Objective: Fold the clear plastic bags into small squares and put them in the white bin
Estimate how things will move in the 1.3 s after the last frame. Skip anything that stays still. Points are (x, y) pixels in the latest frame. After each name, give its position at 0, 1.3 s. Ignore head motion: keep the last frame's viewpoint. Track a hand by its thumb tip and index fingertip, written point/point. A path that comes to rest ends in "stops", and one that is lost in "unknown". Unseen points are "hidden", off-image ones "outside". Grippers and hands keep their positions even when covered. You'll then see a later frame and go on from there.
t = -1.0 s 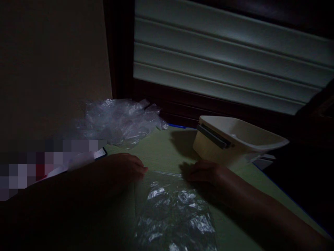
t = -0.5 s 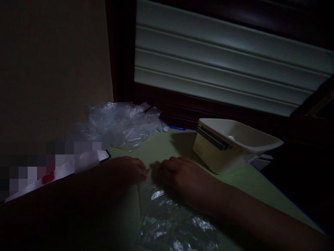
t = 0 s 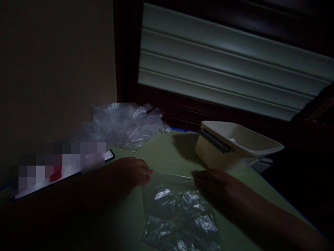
clear plastic bag: (179, 211) (182, 198)
left hand: (141, 179)/(148, 184) (154, 173)/(153, 177)

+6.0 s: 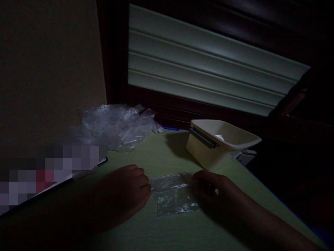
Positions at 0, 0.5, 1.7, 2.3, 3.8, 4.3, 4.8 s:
clear plastic bag: (175, 193) (174, 193) (173, 193) (171, 192) (171, 191) (172, 193) (166, 193)
left hand: (147, 191)/(146, 197) (145, 184)/(144, 195) (147, 188)/(149, 195) (145, 189)/(155, 182) (150, 187)/(155, 186) (149, 190)/(154, 197) (149, 188)/(153, 194)
right hand: (196, 191)/(192, 192) (199, 200)/(189, 201) (194, 181)/(186, 183) (186, 194)/(179, 165) (187, 187)/(187, 183) (192, 194)/(181, 176) (181, 231)/(170, 198)

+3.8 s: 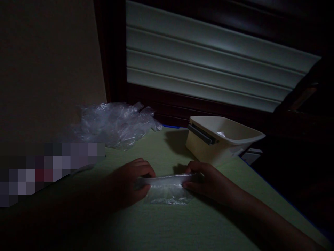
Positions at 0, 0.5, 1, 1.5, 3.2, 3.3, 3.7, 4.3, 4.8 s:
clear plastic bag: (168, 188) (169, 190) (163, 190) (163, 182) (174, 182) (173, 180) (159, 175) (163, 189) (163, 182)
left hand: (146, 183)/(152, 183) (146, 187)/(151, 194) (146, 185)/(150, 191) (135, 192)/(151, 190) unknown
right hand: (185, 184)/(185, 180) (188, 191)/(178, 173) (178, 228)/(167, 195) (180, 205)/(170, 187) (196, 201)/(196, 175) (197, 200)/(199, 175) (173, 188)/(164, 187) (171, 193)/(160, 190) (174, 191)/(164, 192)

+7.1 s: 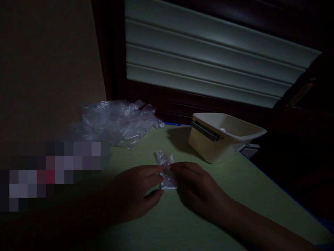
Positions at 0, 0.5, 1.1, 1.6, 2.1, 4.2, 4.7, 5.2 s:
clear plastic bag: (166, 171) (168, 171) (168, 172) (169, 178) (162, 187) (169, 185) (169, 176) (183, 159)
left hand: (159, 189)/(167, 182) (159, 189)/(168, 174) (157, 178)/(163, 179) (160, 174)/(161, 178) (156, 177)/(160, 178) unknown
right hand: (181, 182)/(167, 177) (177, 181)/(166, 172) (178, 184)/(170, 178) (174, 183)/(170, 178) (172, 181)/(175, 187) (171, 181)/(177, 181) (175, 175)/(174, 172) (193, 157)/(188, 159)

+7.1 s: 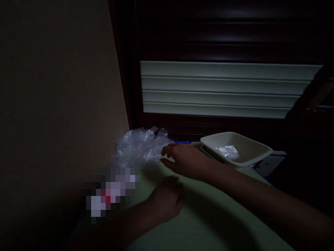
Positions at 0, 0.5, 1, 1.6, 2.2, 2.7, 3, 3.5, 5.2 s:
clear plastic bag: hidden (121, 187) (144, 167) (189, 172) (184, 181) (179, 170) (183, 174) (181, 165) (182, 194)
right hand: (163, 160)/(164, 158) (128, 187)/(125, 181) (152, 163)/(149, 166) (191, 169)/(189, 166) (190, 176)/(189, 181) (200, 164)/(196, 171) (186, 189)/(190, 180) (193, 170)/(192, 172) (192, 172)/(193, 175)

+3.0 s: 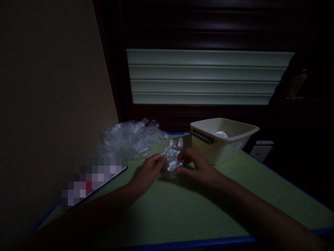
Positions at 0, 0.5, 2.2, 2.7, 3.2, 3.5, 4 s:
clear plastic bag: (172, 156) (170, 149) (171, 177) (185, 167) (187, 183) (181, 180) (173, 174)
left hand: (169, 155)/(167, 164) (159, 150)/(160, 157) unknown
right hand: (175, 170)/(180, 162) (182, 152)/(182, 155) (182, 153)/(183, 157) (192, 141)/(191, 146) (188, 141)/(190, 154) (184, 147)/(187, 158) (183, 150)/(186, 156)

